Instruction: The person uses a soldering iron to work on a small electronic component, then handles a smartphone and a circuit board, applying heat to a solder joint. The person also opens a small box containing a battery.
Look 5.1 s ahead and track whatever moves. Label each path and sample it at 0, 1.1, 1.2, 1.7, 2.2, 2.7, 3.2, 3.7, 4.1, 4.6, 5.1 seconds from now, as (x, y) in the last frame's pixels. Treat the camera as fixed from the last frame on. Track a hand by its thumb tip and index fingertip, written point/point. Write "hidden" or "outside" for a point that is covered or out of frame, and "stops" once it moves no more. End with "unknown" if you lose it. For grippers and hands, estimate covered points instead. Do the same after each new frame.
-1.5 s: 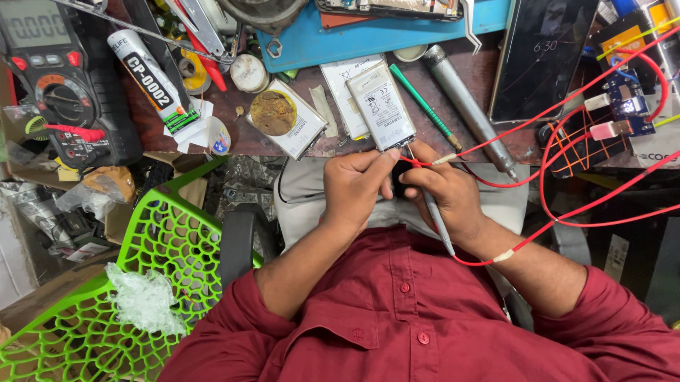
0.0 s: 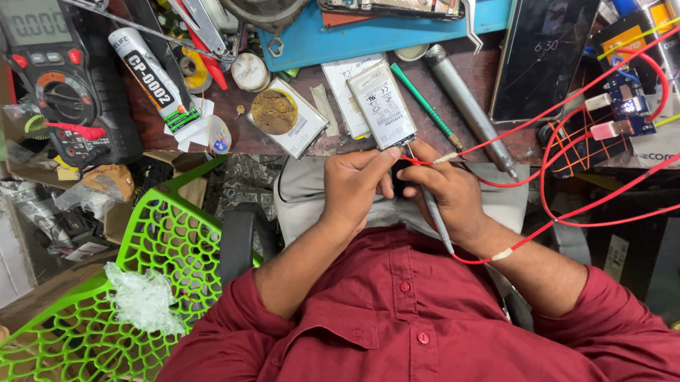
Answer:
gray probe with taped red lead: (438, 221) (432, 220) (429, 221) (392, 210) (411, 218) (427, 215) stops
red wire with tape wrap: (445, 158) (441, 159) (436, 160) (382, 151) (411, 157) (434, 155) stops
left hand: (392, 151)/(398, 173) (389, 153)/(394, 174) (386, 153)/(389, 174) (346, 145)/(348, 159) (365, 151)/(369, 167) (387, 150)/(391, 167) stops
right hand: (404, 187)/(405, 174) (400, 186)/(402, 174) (396, 185)/(397, 173) (362, 186)/(364, 166) (385, 187)/(381, 170) (397, 183)/(399, 171) stops

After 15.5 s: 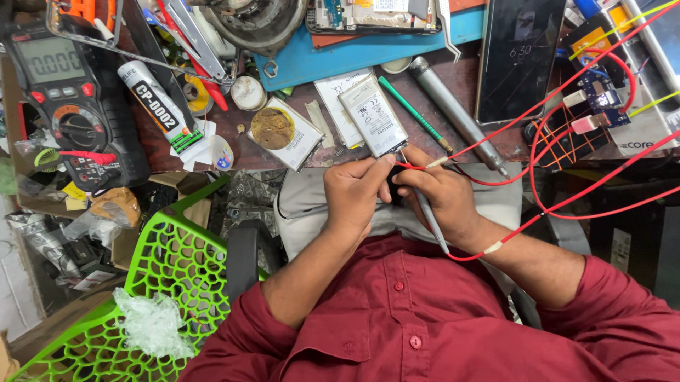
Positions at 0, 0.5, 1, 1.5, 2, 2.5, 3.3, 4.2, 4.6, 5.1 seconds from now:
red wire with tape wrap: (437, 162) (437, 163) (436, 163) (437, 162) (437, 163) (427, 161) stops
left hand: (389, 158)/(394, 176) (389, 159)/(393, 178) (389, 158)/(393, 178) (389, 158)/(392, 178) (388, 158)/(394, 177) (381, 156)/(384, 176) (374, 155)/(379, 169) (377, 156)/(379, 174) stops

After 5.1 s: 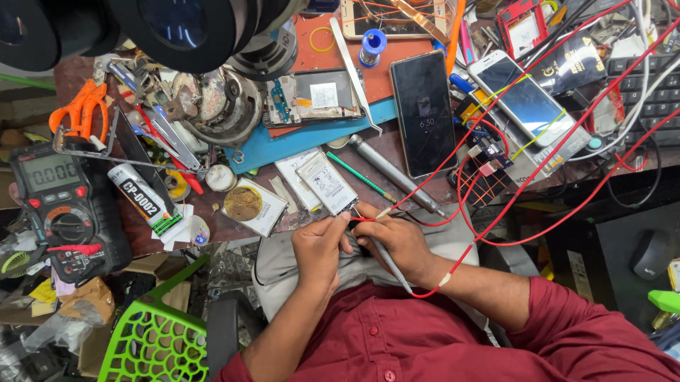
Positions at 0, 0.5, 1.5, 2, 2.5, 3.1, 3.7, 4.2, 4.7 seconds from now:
white Samsung phone battery: (326, 184) (326, 184) (326, 184) (332, 180) (310, 188) (317, 193) stops
gray probe with taped red lead: (392, 265) (394, 268) (431, 301) (477, 269) (459, 254) stops
red wire with tape wrap: (384, 213) (384, 212) (398, 211) (396, 203) (382, 194) stops
red-tipped multimeter probe: hidden hidden hidden hidden (333, 244) (339, 235) (339, 232) (405, 245) (379, 247)
black-tipped multimeter probe: hidden hidden hidden hidden hidden hidden hidden (318, 275) (338, 264)
left hand: (346, 215)/(351, 230) (344, 214)/(350, 229) (357, 221)/(358, 210) (345, 205)/(358, 212) (317, 204)/(332, 217) (326, 211)/(336, 221) (338, 265)/(332, 249) (331, 266)/(331, 251) (340, 228)/(346, 218)
right hand: (360, 241)/(358, 233) (361, 243)/(358, 232) (407, 284)/(404, 271) (458, 260)/(440, 251) (453, 293)/(440, 285) (378, 266)/(373, 254) (321, 228)/(333, 242) (410, 242)/(395, 232) (374, 224)/(362, 217)

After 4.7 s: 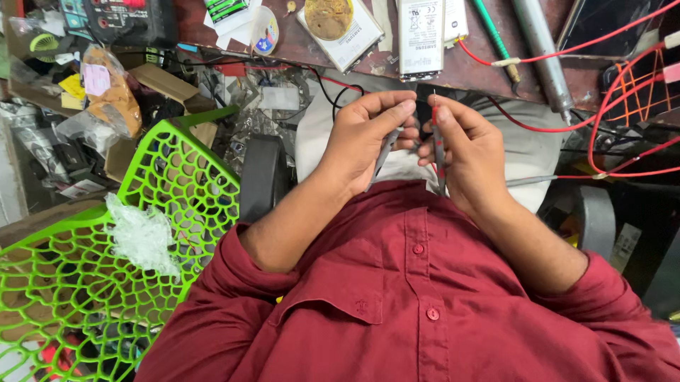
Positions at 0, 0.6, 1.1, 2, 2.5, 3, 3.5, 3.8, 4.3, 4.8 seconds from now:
black-tipped multimeter probe: (387, 146) (395, 140) (400, 135) (419, 98) (417, 101) (412, 106) (422, 107) (428, 105) (424, 104) (406, 106)
left hand: (406, 106)/(415, 98) (411, 100)/(418, 97) (412, 103)/(419, 102) (420, 99)/(427, 99) (416, 101)/(420, 100) (418, 102)/(421, 105) (424, 104)/(428, 106) (430, 102)/(434, 106) (426, 99)/(430, 103) (407, 99)/(410, 101)
right hand: (445, 115)/(432, 103) (441, 111)/(429, 100) (446, 115)/(437, 102) (448, 108)/(438, 94) (443, 110)/(433, 95) (446, 111)/(434, 96) (451, 115)/(441, 99) (457, 111)/(448, 96) (453, 109)/(442, 93) (436, 110)/(427, 97)

